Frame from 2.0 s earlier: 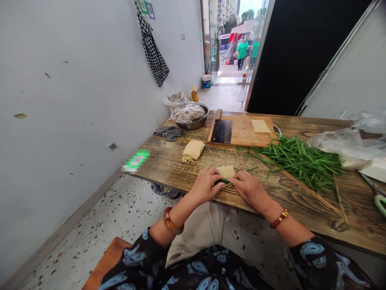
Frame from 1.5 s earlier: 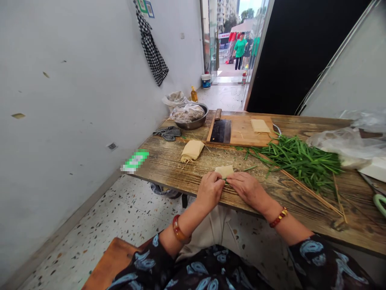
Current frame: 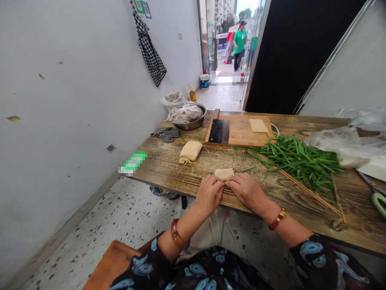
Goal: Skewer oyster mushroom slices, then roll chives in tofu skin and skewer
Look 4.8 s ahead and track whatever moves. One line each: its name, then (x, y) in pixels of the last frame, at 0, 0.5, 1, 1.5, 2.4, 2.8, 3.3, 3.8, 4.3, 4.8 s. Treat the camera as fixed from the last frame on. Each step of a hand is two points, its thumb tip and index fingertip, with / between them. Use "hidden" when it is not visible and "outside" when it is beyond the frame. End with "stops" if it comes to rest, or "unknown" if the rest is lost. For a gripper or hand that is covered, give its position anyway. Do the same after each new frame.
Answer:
left hand: (224, 187)/(225, 188) (223, 182)/(222, 186) (222, 180)/(225, 182) (227, 182)/(224, 185) (225, 182)/(224, 183) (224, 179)/(222, 183) (221, 178)/(221, 182) (224, 180)/(221, 182) (223, 177)/(222, 180) (223, 176)/(222, 178)
right hand: (229, 186)/(228, 188) (229, 181)/(228, 185) (230, 179)/(227, 181) (231, 175)/(231, 180) (230, 181)/(230, 183) (230, 181)/(230, 184) (228, 180)/(228, 182) (229, 178)/(231, 182) stops

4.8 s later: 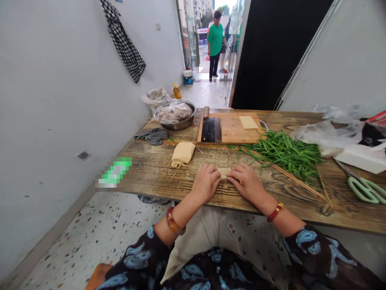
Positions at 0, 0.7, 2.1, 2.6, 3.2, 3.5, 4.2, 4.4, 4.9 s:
tofu skin roll with chives: (224, 172) (222, 172) (224, 169) (225, 170) (229, 159) (227, 158) (232, 153) stops
left hand: (221, 178)/(220, 179) (220, 175)/(220, 174) (222, 171)/(220, 174) (222, 173)/(221, 176) (227, 147)/(229, 148) (234, 148)/(233, 153) (233, 155)/(232, 156) stops
right hand: (228, 178)/(228, 180) (227, 174)/(227, 175) (228, 168)/(225, 170) (227, 171)/(225, 171) (239, 160)/(234, 159) (238, 161)/(231, 160) (245, 153)/(243, 144) (236, 156)/(235, 150) (237, 153)/(236, 149)

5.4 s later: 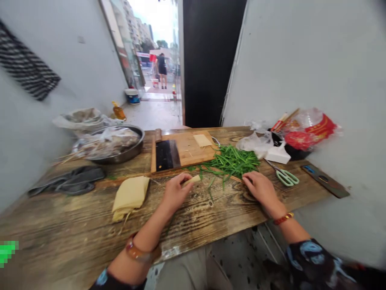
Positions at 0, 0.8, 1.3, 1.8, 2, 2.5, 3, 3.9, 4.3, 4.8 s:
tofu skin roll with chives: (192, 180) (192, 179) (189, 179) (186, 176) stops
bamboo skewer: hidden hidden (236, 178) (222, 195) (207, 197) stops
left hand: (192, 183)/(193, 183) (189, 184)/(190, 184) (187, 183)/(188, 183) (187, 179)/(185, 180) (184, 176)/(182, 177) (184, 174)/(181, 176) (184, 175)/(182, 176) stops
right hand: (243, 179)/(240, 180) (241, 177)/(238, 176) (235, 178)/(228, 174) (212, 182)/(210, 179) (201, 189)/(201, 193) (196, 187)/(187, 182) (199, 188)/(189, 182) stops

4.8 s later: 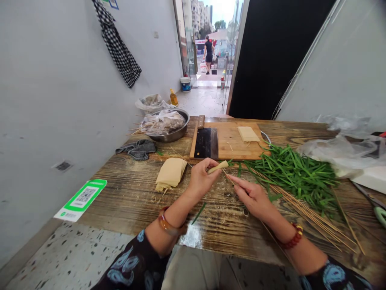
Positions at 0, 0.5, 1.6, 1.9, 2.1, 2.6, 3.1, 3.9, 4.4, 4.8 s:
tofu skin roll with chives: (219, 167) (221, 168) (227, 171) (233, 177) (232, 178) (235, 175) stops
bamboo skewer: (246, 200) (246, 200) (252, 212) (252, 218) (253, 215) (259, 214) stops
left hand: (219, 170)/(219, 169) (222, 172)/(220, 172) (225, 176)/(225, 173) (228, 182)/(227, 181) (228, 182)/(226, 179) (182, 167)/(186, 166) (163, 182)/(169, 177) (163, 183)/(166, 181) (163, 179)/(165, 180) (163, 177)/(163, 180)
right hand: (236, 187)/(227, 177) (236, 187)/(226, 176) (235, 187)/(230, 184) (233, 188)/(229, 185) (235, 188)/(233, 188) (252, 177)/(249, 178) (227, 218)/(220, 217) (222, 226)/(215, 225) stops

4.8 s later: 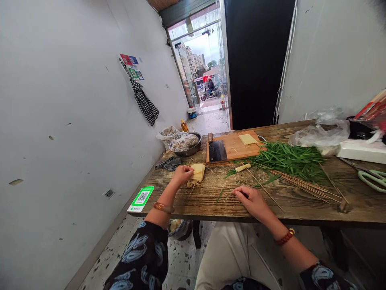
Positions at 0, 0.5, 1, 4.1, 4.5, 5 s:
square tofu skin sheet: (197, 171) (208, 162) (222, 159) (227, 191) stops
small bunch of chives: hidden hidden hidden (281, 135) (283, 131) (238, 164)
left hand: (192, 172)/(193, 175) (200, 155)/(201, 158) (219, 155)/(221, 157) (228, 193)/(229, 192) (228, 193)/(229, 193) (221, 184)/(222, 175)
right hand: (236, 192)/(232, 196) (239, 188)/(235, 188) (240, 186)/(241, 173) (279, 135)/(281, 133) (279, 131)/(277, 135) (236, 165)/(235, 167)

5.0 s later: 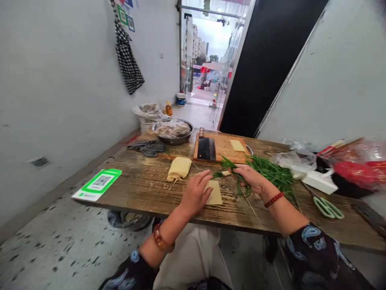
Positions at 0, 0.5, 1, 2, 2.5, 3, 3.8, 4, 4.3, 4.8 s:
small bunch of chives: (232, 169) (225, 181) (219, 174) (218, 179) (216, 182) (207, 187) (214, 190) (212, 194) (211, 186) (213, 192)
left hand: (211, 188)/(214, 177) (218, 180)/(216, 176) (215, 173)/(208, 179) (217, 178)/(208, 183) (217, 188)/(209, 193) (212, 188)/(211, 190) (219, 194)/(216, 196) (221, 196)/(216, 198) (219, 192)/(219, 192) (211, 193)/(215, 189)
right hand: (230, 171)/(228, 172) (218, 175)/(218, 185) (220, 183)/(220, 163) (231, 176)/(233, 155) (223, 187)/(218, 190) (213, 187)/(203, 180) (223, 189)/(216, 171) (215, 198)/(206, 185) (219, 190)/(212, 182) (216, 189)/(215, 196)

